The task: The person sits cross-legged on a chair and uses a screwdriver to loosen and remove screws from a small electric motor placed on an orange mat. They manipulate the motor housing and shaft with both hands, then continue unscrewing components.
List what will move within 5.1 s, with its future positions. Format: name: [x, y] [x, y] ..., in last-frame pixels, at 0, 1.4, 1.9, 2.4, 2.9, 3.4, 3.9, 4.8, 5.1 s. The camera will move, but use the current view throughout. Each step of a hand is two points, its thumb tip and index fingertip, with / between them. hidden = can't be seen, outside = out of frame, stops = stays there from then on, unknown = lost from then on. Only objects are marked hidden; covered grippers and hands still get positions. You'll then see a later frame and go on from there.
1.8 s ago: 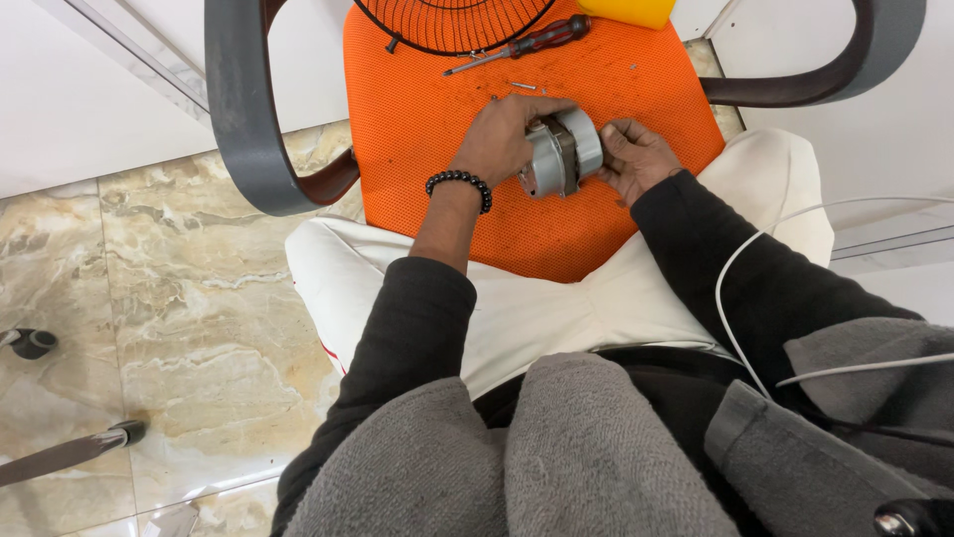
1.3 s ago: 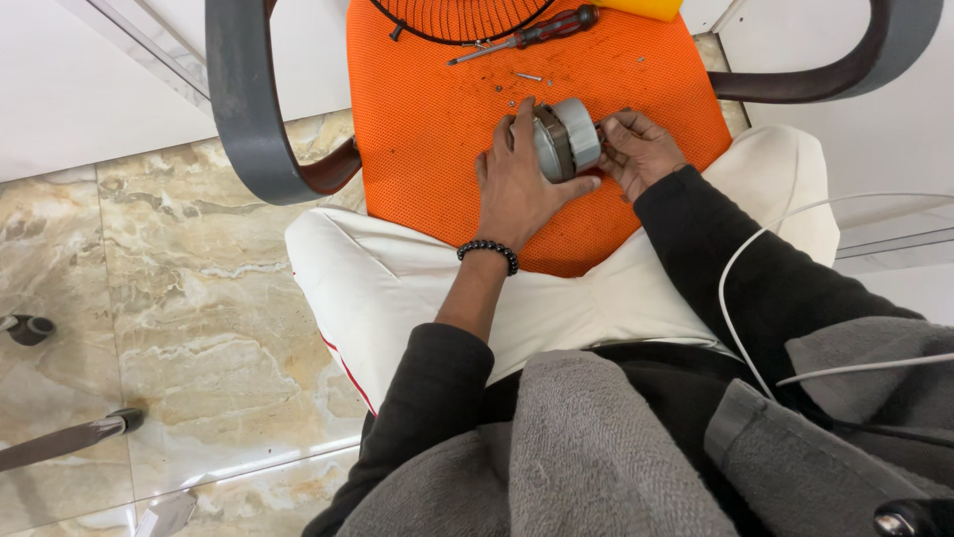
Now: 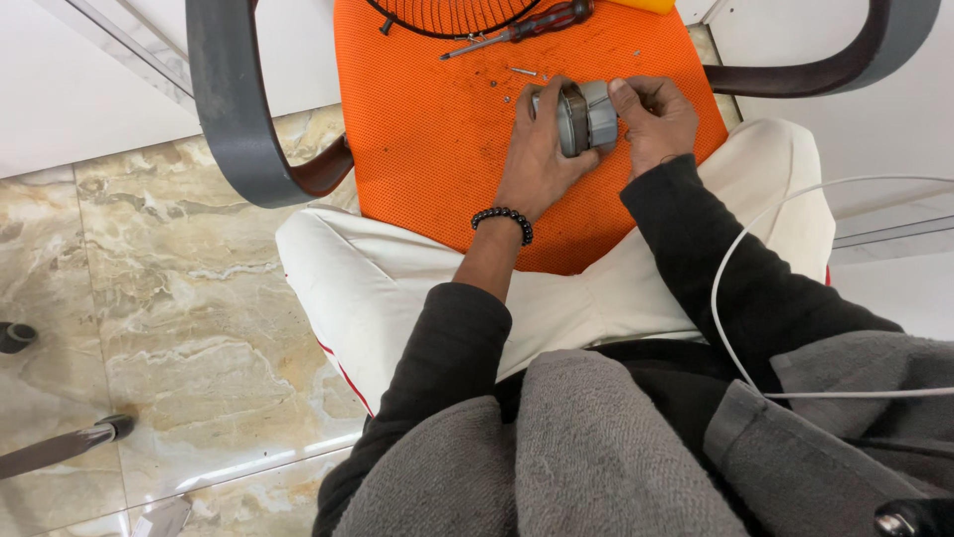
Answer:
left hand: [598, 162]/[561, 79] [589, 131]/[582, 100] [588, 134]/[582, 111] [591, 132]/[584, 106] [576, 105]/[581, 84] [567, 100]/[557, 92] [553, 101]/[546, 88] [541, 96]/[541, 96] [482, 85]/[475, 67]
right hand: [616, 85]/[623, 87] [613, 102]/[617, 108] [607, 109]/[614, 118] [609, 110]/[610, 118] [609, 112]/[606, 107] [600, 105]/[597, 97] stops

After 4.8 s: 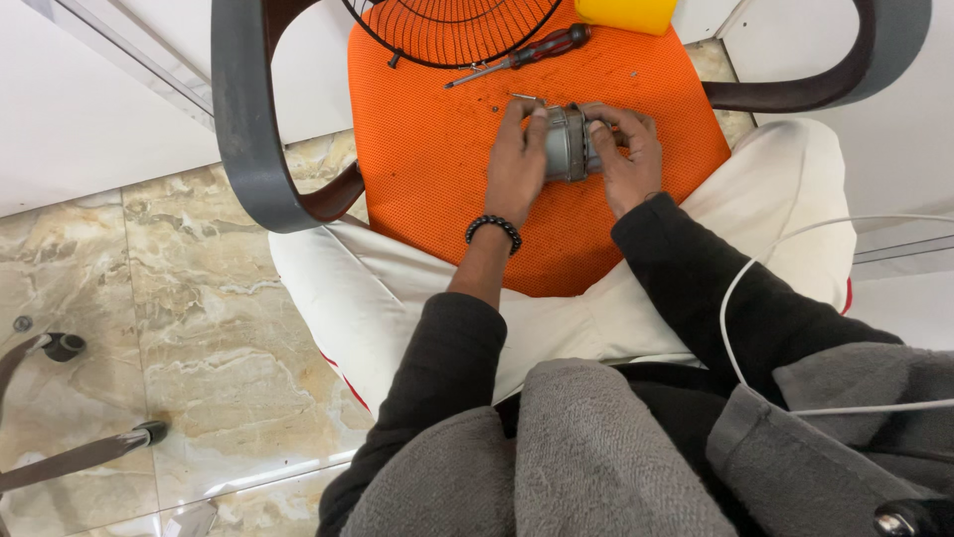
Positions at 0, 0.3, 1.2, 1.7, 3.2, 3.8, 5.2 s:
left hand: [541, 119]/[541, 119] [485, 108]/[478, 92] [553, 117]/[548, 114] [556, 127]/[555, 109] [554, 119]/[549, 107] [552, 119]/[555, 100] [553, 118]/[551, 113]

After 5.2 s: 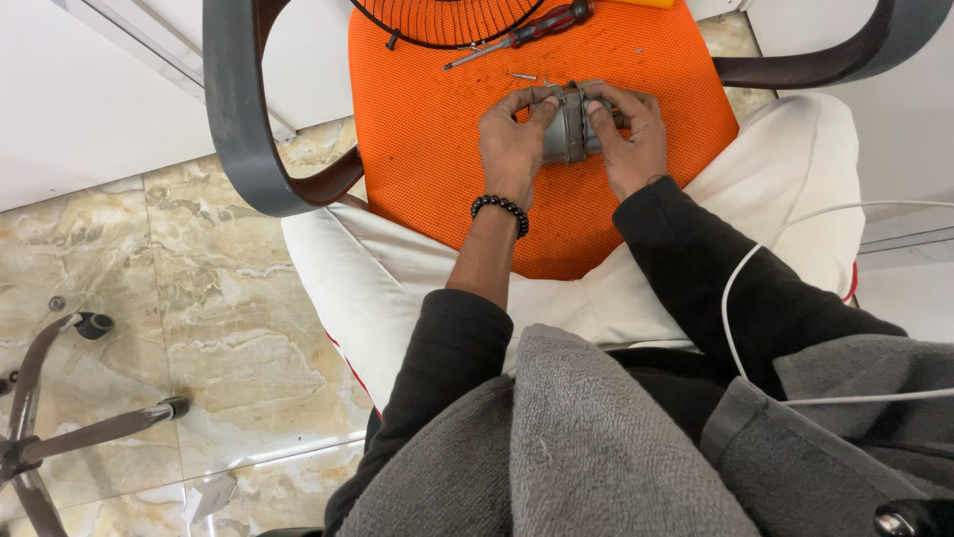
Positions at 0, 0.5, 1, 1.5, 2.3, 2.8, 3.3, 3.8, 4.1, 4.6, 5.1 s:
right hand: [588, 105]/[586, 95] [589, 109]/[585, 97] [590, 109]/[585, 96] [588, 110]/[585, 97] [590, 103]/[588, 91] [600, 112]/[603, 93] [611, 88]/[611, 83] [605, 84]/[607, 77] [600, 82]/[609, 66] [604, 86]/[602, 80] [609, 82]/[607, 80]

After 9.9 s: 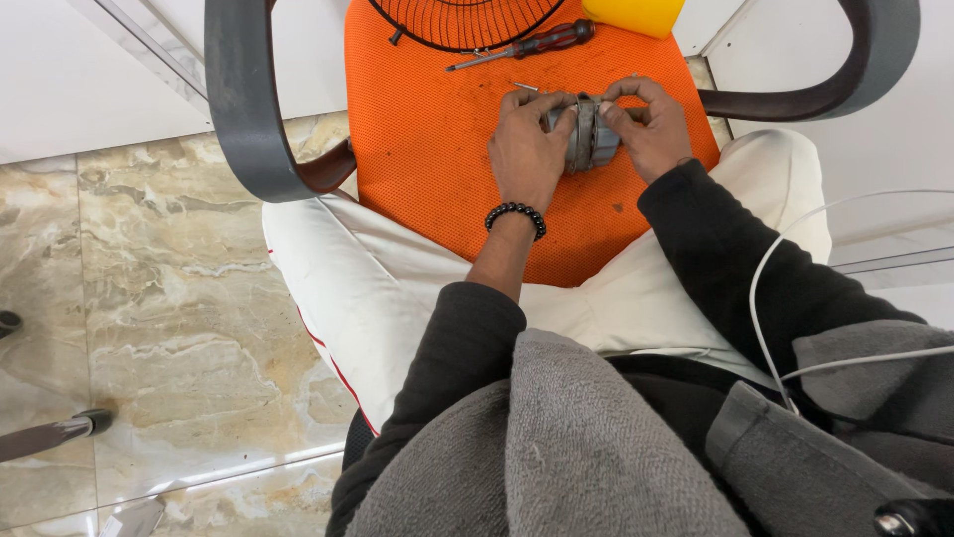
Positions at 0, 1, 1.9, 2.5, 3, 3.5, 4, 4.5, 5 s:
red and black screwdriver: [528, 46] [528, 46] [528, 46] [538, 57] [622, 15] [712, 71] [710, 87] stops
right hand: [604, 110]/[605, 103] [599, 105]/[605, 103] [607, 100]/[605, 95] [579, 71]/[576, 31] [652, 49]/[654, 35] [778, 61]/[747, 77] [791, 60]/[746, 87] stops

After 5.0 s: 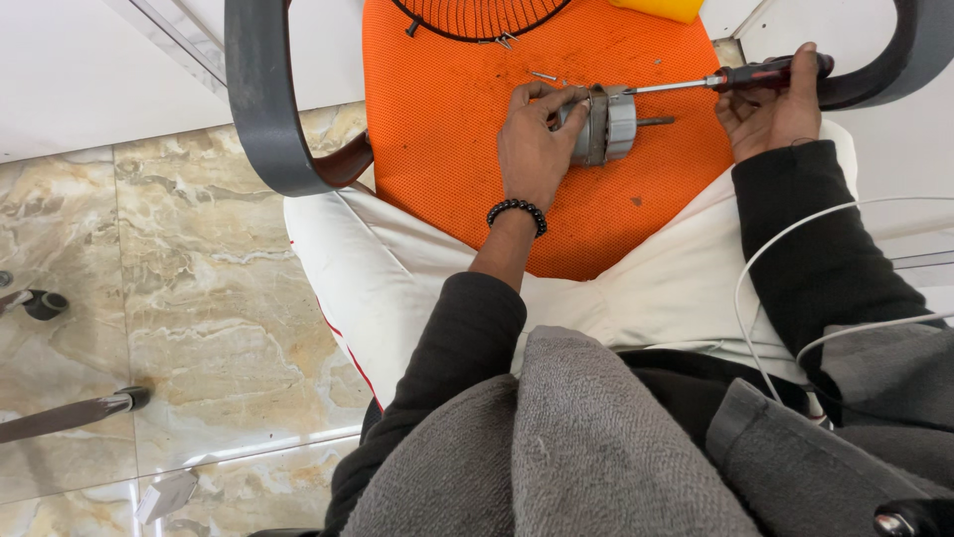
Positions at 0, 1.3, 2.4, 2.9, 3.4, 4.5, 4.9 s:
small grey electric motor: [601, 124] [599, 125] [598, 126] [600, 125] [597, 124] [591, 128] [547, 116]
red and black screwdriver: [729, 79] [724, 82] [729, 75] [731, 75] [729, 71] [675, 133] [631, 112]
left hand: [586, 108]/[580, 94] [585, 108]/[579, 94] [582, 109]/[577, 96] [583, 109]/[577, 94] [580, 108]/[576, 94] [576, 107]/[572, 92] [525, 102]/[522, 86]
right hand: [817, 48]/[765, 75] [811, 49]/[762, 73] [768, 59]/[757, 56] [785, 51]/[749, 60] [761, 63]/[738, 63] [671, 90]/[665, 114] [630, 76]/[624, 97]

